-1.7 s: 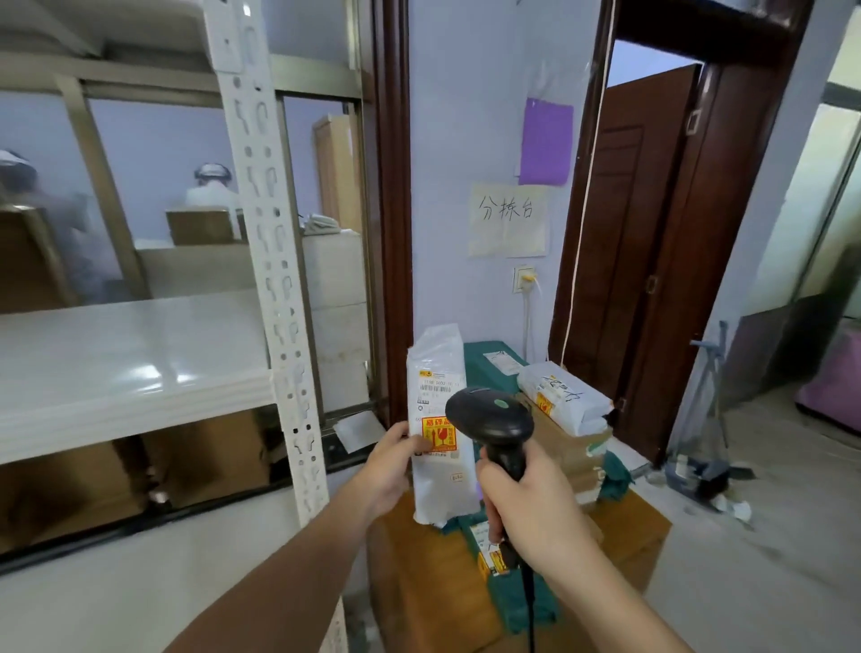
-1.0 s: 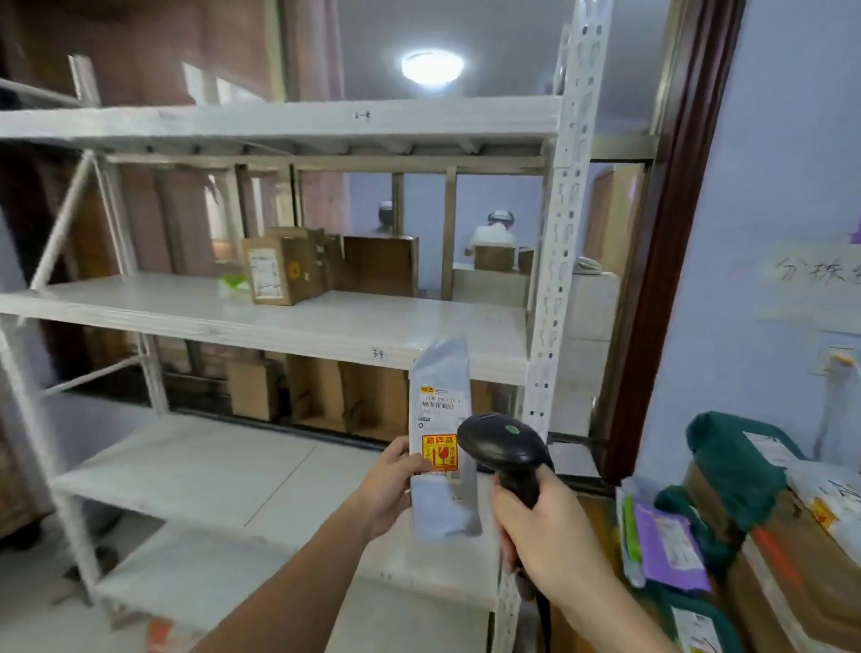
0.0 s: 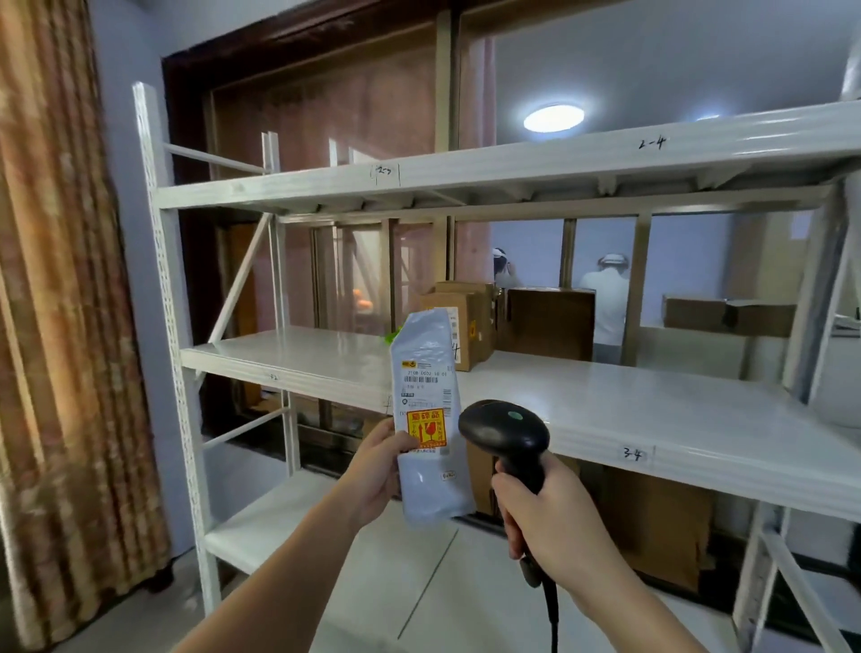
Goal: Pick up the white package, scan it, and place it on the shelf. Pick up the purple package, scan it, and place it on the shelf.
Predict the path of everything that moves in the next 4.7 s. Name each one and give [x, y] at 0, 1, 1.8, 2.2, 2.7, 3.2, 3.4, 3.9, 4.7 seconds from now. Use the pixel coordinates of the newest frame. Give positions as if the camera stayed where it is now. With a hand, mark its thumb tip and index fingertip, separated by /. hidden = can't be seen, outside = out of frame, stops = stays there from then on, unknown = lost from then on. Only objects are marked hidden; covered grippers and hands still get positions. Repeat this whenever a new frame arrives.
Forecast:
white plastic mailer with fragile sticker: [429, 415] [345, 330] [383, 349] [398, 355] [341, 348] [341, 348] [341, 348] hidden hidden
black handheld barcode scanner: [509, 442] [390, 366] [390, 354] [409, 359] [378, 368] [337, 420] [351, 491] outside outside
left hand: [417, 445]/[420, 425] [360, 337]/[368, 343] [396, 351]/[401, 358] [405, 353]/[405, 363] [393, 332]/[397, 334] [429, 390]/[446, 381] [493, 451]/[512, 440] outside outside
right hand: [500, 483]/[496, 481] [377, 385]/[375, 387] [380, 374]/[378, 376] [398, 376]/[397, 379] [367, 389]/[366, 393] [321, 445]/[316, 450] [326, 518]/[333, 521] outside outside

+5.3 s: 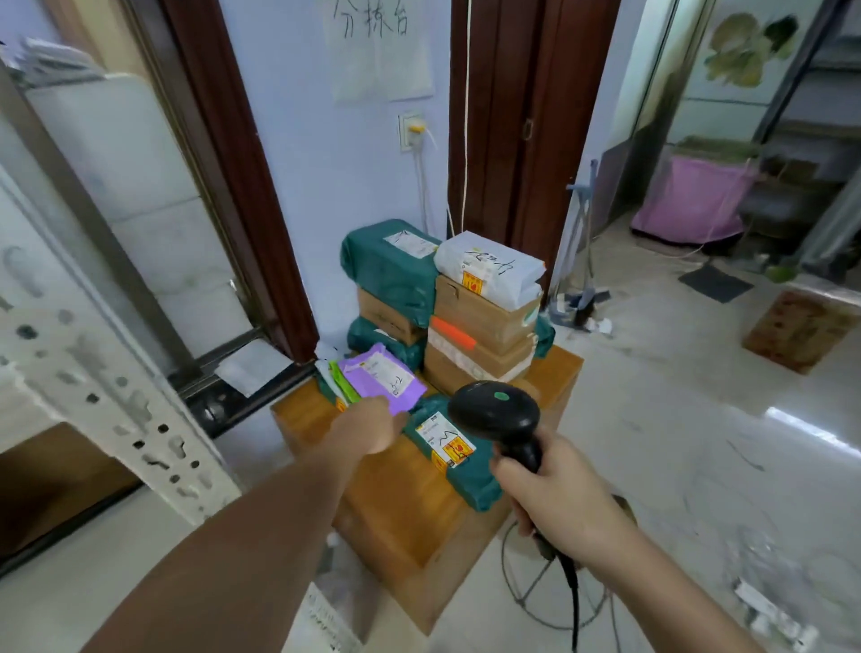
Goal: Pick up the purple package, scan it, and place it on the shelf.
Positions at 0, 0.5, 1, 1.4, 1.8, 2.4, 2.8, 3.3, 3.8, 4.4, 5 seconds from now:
black handheld barcode scanner: [499, 423] [458, 335] [452, 322] [442, 267] [450, 217] [464, 223] [453, 229] [447, 231] [472, 257] [501, 453] hidden
purple plastic mailer: [383, 377] [383, 377] [382, 375] [375, 312] [396, 253] [406, 258] [406, 259] [406, 256] [408, 285] [366, 511] hidden
left hand: [405, 412]/[380, 414] [385, 382]/[363, 388] [367, 379]/[366, 384] [364, 321]/[352, 317] [377, 266]/[381, 250] [385, 271]/[389, 256] [383, 275]/[389, 257] [382, 273]/[388, 257] [381, 305]/[383, 286] [299, 534]/[289, 499] unknown
right hand: [499, 462]/[500, 462] [455, 359]/[461, 358] [452, 344]/[454, 339] [442, 292]/[444, 290] [446, 246]/[451, 243] [459, 251]/[461, 250] [449, 256]/[451, 258] [444, 258]/[442, 256] [468, 289]/[470, 286] [511, 518]/[531, 527] unknown

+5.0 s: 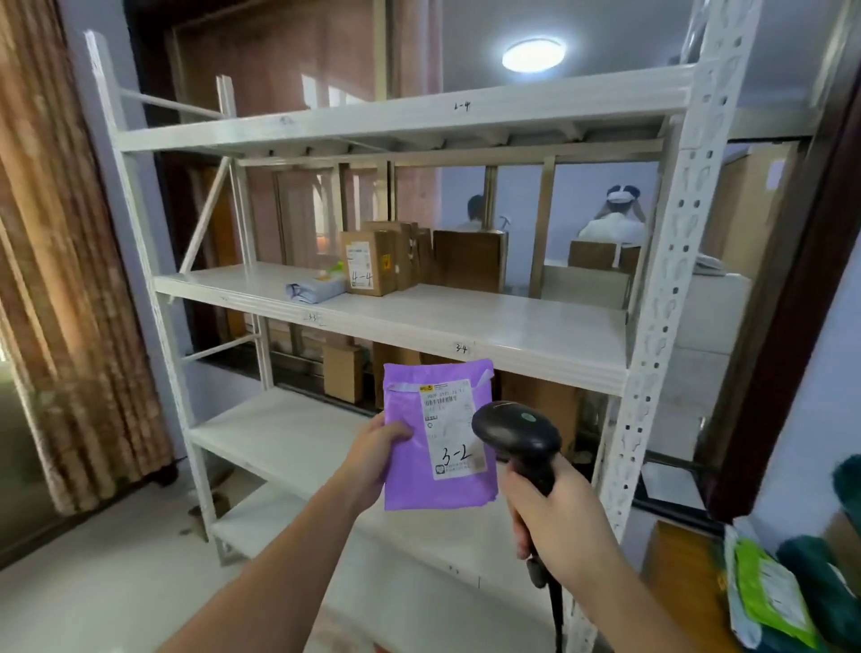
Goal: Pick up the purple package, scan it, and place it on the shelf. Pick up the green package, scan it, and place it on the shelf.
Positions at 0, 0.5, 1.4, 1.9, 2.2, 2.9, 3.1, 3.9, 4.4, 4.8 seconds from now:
black handheld barcode scanner: [521, 443] [418, 366] [409, 292] [412, 290] [411, 283] [419, 281] [421, 282] [427, 282] [413, 347] [410, 450]
purple plastic mailer: [439, 434] [365, 363] [380, 273] [397, 284] [383, 275] [396, 272] [399, 272] [379, 272] [379, 272] hidden
left hand: [409, 439]/[421, 422] [342, 368]/[352, 355] [394, 276]/[400, 281] [416, 296]/[409, 273] [431, 308]/[435, 310] [435, 302]/[439, 300] [436, 300]/[439, 299] [471, 283]/[479, 281] [517, 354]/[541, 351] [560, 460]/[590, 450]
right hand: [504, 469]/[508, 486] [409, 396]/[407, 398] [398, 308]/[397, 312] [402, 304]/[402, 308] [402, 298]/[402, 302] [408, 296]/[408, 300] [410, 297]/[410, 302] [416, 298]/[417, 300] [400, 364]/[400, 361] [393, 466]/[395, 462]

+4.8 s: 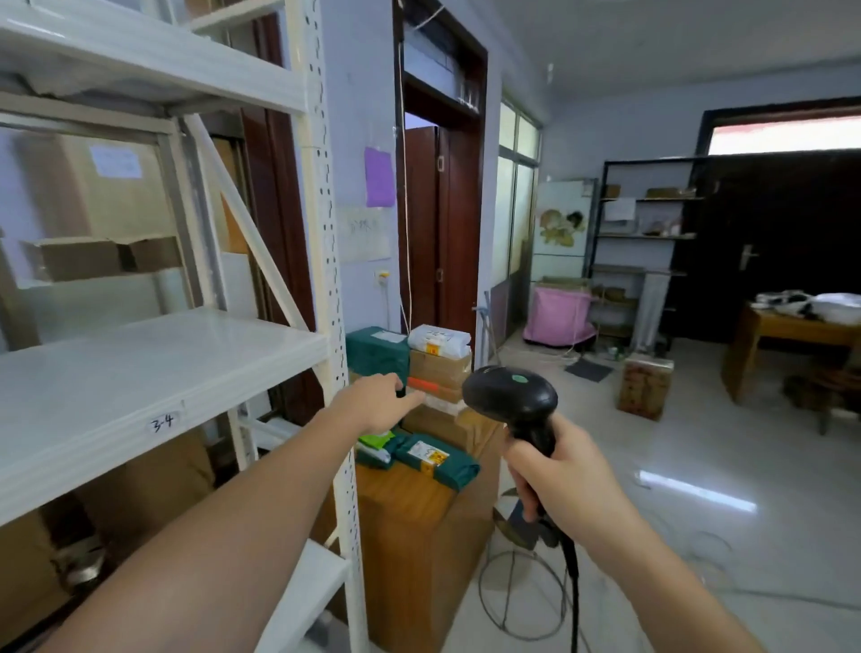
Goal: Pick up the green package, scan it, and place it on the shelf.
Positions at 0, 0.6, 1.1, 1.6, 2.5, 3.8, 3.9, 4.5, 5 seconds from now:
black handheld barcode scanner: [515, 405] [530, 401] [480, 367] [458, 359] [417, 366] [431, 297] [432, 297] [435, 297] [443, 303]
lime green mailer marked 3-3: [377, 439] [377, 439] [377, 439] [377, 439] [377, 439] [397, 314] [400, 315] [403, 319] [399, 330]
left hand: [424, 391]/[398, 385] [435, 413]/[410, 409] [429, 401]/[409, 409] [415, 399]/[393, 403] [372, 432]/[343, 458] [389, 317]/[393, 310] [393, 317]/[397, 310] [396, 321]/[398, 314] [394, 332]/[391, 328]
right hand: [501, 441]/[500, 436] [523, 427]/[523, 428] [479, 386]/[479, 382] [461, 372]/[462, 370] [420, 375]/[419, 372] [431, 310]/[434, 310] [432, 310]/[435, 309] [434, 308]/[436, 309] [444, 316]/[445, 314]

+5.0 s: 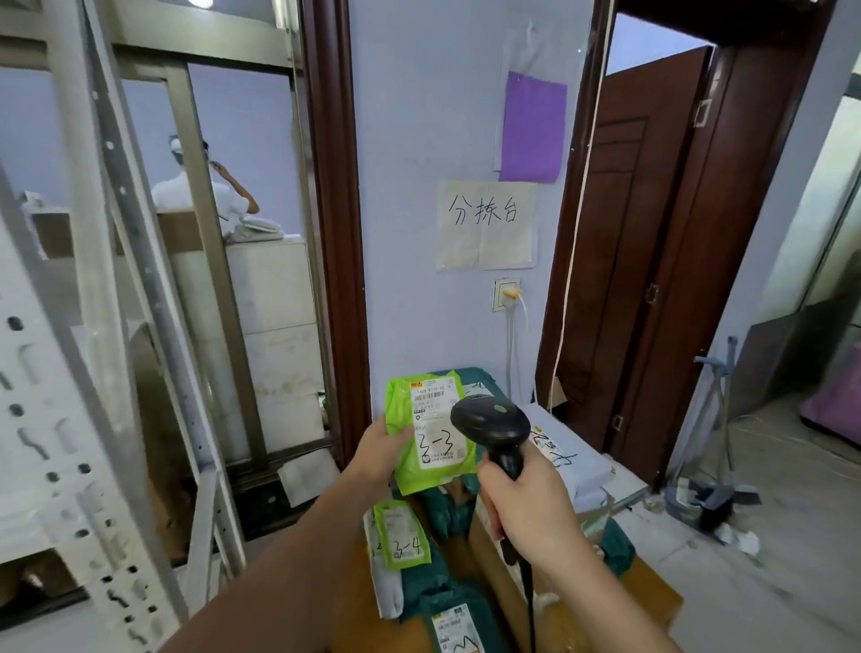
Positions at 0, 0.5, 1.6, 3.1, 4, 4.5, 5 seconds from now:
black handheld barcode scanner: [494, 431] [443, 583] hidden hidden hidden hidden hidden
lime green mailer marked 3-3: [430, 429] [390, 511] hidden hidden hidden outside outside
left hand: [419, 431]/[422, 417] [367, 513]/[381, 491] unknown
right hand: [482, 468]/[485, 466] [425, 651]/[424, 650] unknown

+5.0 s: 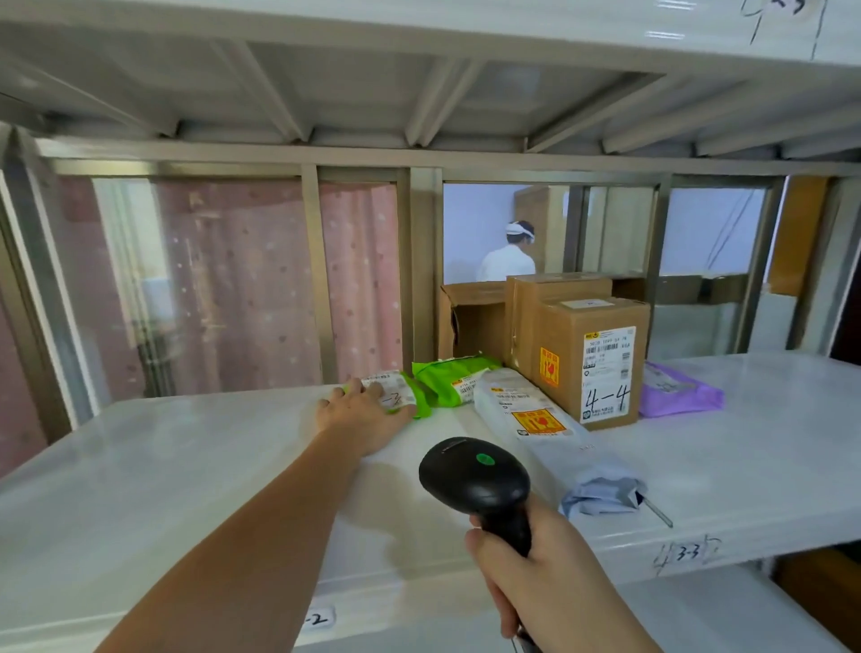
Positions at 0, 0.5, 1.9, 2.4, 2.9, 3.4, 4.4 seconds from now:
black handheld barcode scanner: [480, 487] [496, 492] hidden hidden outside outside outside
left hand: [413, 403]/[378, 390] [413, 399]/[379, 378] outside outside outside outside outside
right hand: [473, 531]/[472, 521] [493, 537]/[498, 540] unknown

